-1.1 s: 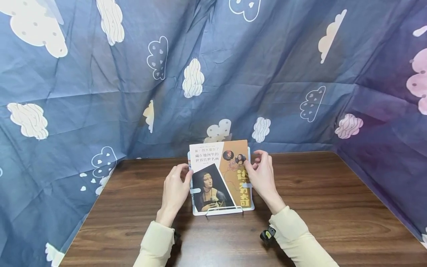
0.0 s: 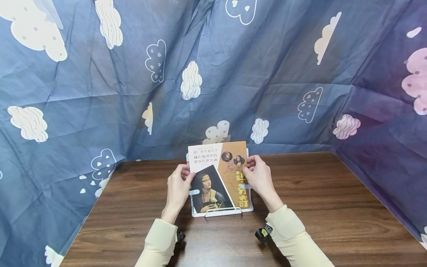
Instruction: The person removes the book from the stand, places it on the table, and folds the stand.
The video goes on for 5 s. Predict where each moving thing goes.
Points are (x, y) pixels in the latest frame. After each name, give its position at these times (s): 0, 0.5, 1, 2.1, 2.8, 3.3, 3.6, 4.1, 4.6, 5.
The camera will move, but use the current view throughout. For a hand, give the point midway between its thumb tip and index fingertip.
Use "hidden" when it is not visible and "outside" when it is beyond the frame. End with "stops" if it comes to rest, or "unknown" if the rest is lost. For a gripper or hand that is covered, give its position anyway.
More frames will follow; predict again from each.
Da Vinci art book with orange and white cover: (218, 177) (219, 169) (219, 153) (263, 146) (295, 158) (301, 174) (301, 178) (304, 191) (309, 201) (310, 206)
left hand: (199, 170) (198, 164) (197, 147) (237, 141) (269, 152) (276, 163) (279, 169) (281, 179) (285, 186) (285, 192)
right hand: (252, 164) (253, 158) (256, 143) (304, 139) (335, 140) (333, 153) (332, 159) (330, 172) (332, 183) (333, 188)

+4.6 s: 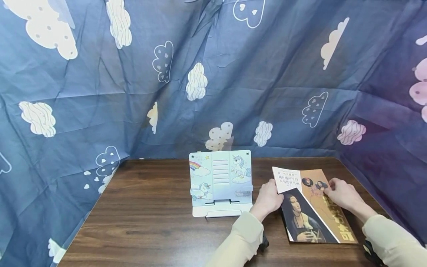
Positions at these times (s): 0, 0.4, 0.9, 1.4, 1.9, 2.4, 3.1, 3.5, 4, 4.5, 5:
Da Vinci art book with orange and white cover: (311, 205) (312, 211) (311, 213) (311, 212) (312, 215) stops
left hand: (287, 190) (287, 195) (288, 198) (285, 202) (295, 198) (297, 193) (275, 173) (249, 163) (223, 156) (205, 154) (202, 156)
right hand: (335, 188) (335, 194) (336, 196) (335, 195) (330, 186) (311, 180) (283, 167) (266, 160) (257, 151) stops

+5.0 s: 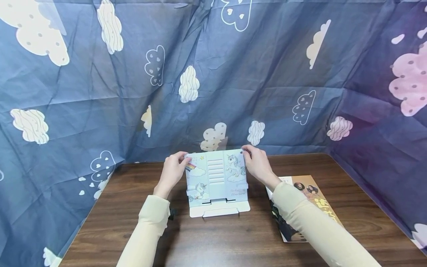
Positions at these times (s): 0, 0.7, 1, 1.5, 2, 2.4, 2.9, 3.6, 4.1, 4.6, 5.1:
light blue folding book stand with unicorn print: (217, 183) (215, 185) (213, 187) (210, 188) (215, 191) (219, 190) stops
left hand: (197, 157) (191, 164) (191, 172) (195, 185) (208, 195) (219, 196) (225, 194) (211, 194) (214, 192) stops
right hand: (249, 149) (240, 147) (234, 144) (220, 143) (210, 146) (211, 148) (213, 153) (215, 169) (218, 181) stops

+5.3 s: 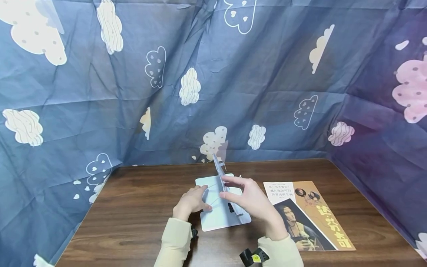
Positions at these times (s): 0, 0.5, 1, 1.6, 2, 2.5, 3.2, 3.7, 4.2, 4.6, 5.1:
light blue folding book stand with unicorn print: (225, 196) (229, 193) (231, 191) (231, 191) (230, 191) (229, 192) (227, 194) (224, 195) (217, 189) (215, 189) (213, 191)
right hand: (227, 185) (242, 181) (249, 179) (249, 179) (247, 178) (244, 179) (236, 181) (225, 186) (215, 198) (209, 204) (216, 197)

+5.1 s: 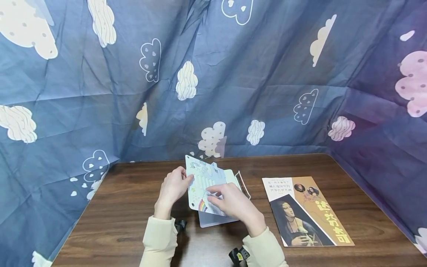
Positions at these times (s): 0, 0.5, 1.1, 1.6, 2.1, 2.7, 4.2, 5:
left hand: (197, 177) (194, 182) (192, 186) (189, 189) (190, 193) (188, 196) (199, 196) (199, 197)
right hand: (213, 194) (247, 180) (251, 183) stops

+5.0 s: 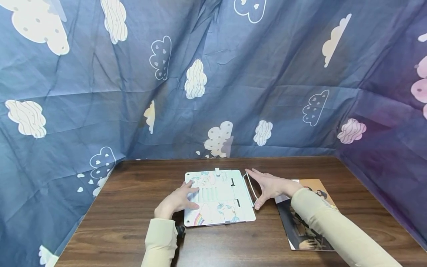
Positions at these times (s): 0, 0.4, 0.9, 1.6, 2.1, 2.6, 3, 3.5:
right hand: (257, 188) (254, 189) (249, 190) (245, 193) (223, 178) (220, 180) (220, 178) (231, 186)

